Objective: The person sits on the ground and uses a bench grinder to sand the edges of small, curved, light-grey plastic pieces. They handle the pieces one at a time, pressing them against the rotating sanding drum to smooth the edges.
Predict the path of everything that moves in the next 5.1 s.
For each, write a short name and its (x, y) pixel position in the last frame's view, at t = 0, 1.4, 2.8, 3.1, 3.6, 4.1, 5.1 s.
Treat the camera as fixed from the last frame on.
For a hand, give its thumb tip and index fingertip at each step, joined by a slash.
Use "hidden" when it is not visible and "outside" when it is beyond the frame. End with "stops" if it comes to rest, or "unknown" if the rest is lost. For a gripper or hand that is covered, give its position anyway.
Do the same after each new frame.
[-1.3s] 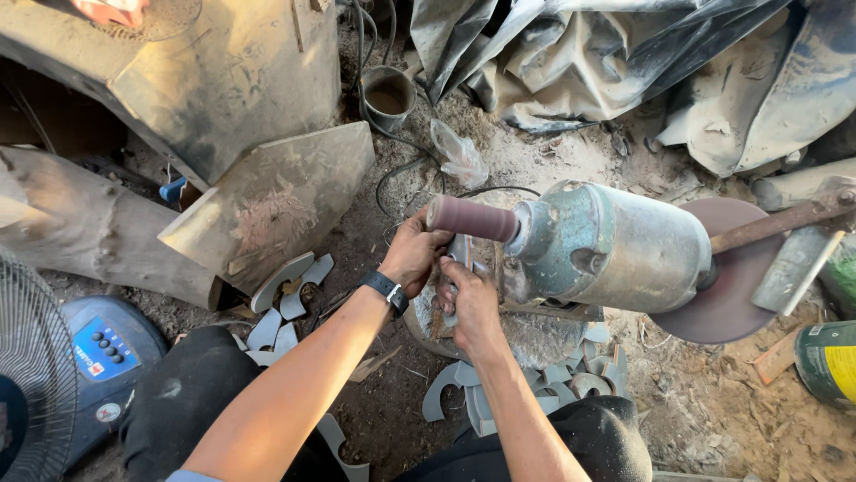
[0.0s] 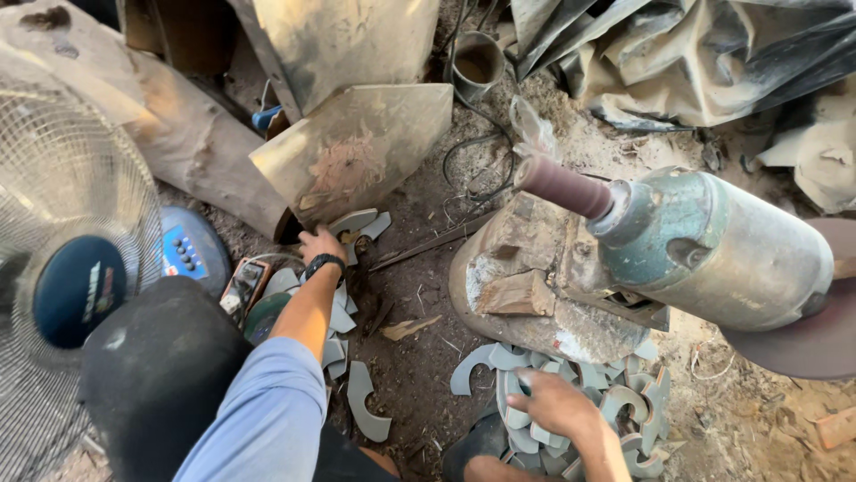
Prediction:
curved light-grey plastic piece: (510, 399) (545, 411) hidden hidden hidden hidden hidden
curved grey plastic piece with orange stripe: (341, 228) (513, 259) (571, 156) stops
left hand: (332, 241)/(323, 230) (470, 229)/(469, 229) (533, 187)/(546, 176) (535, 188)/(548, 175) (532, 188)/(548, 175) (530, 190)/(544, 177) (531, 198)/(546, 183)
right hand: (512, 399)/(520, 370) (485, 274)/(487, 275) (518, 212)/(523, 213) (520, 212)/(523, 215) (521, 211)/(524, 212) (520, 216)/(520, 215) (523, 217)/(520, 218)

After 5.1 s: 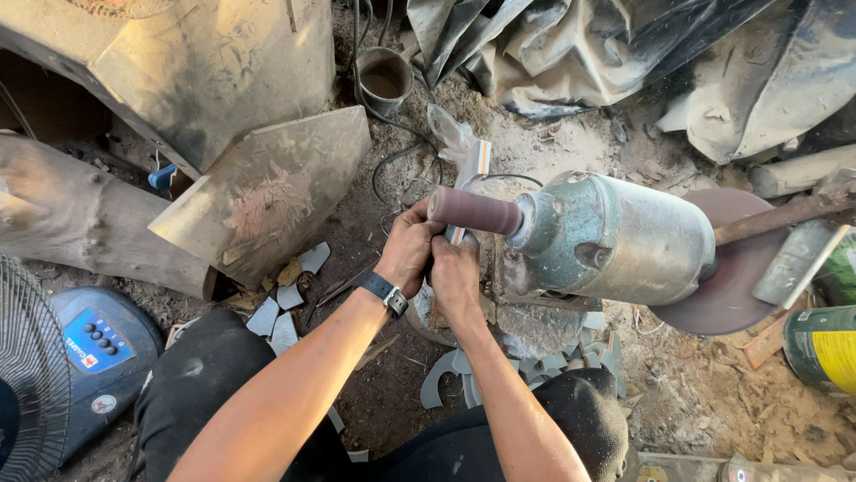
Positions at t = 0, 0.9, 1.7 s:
curved grey plastic piece with orange stripe: (465, 186) (455, 222) (459, 256)
left hand: (444, 219)/(455, 201) (437, 230)/(447, 224) (443, 213)/(450, 202)
right hand: (438, 240)/(438, 238) (431, 260)/(439, 270) (448, 266)/(463, 268)

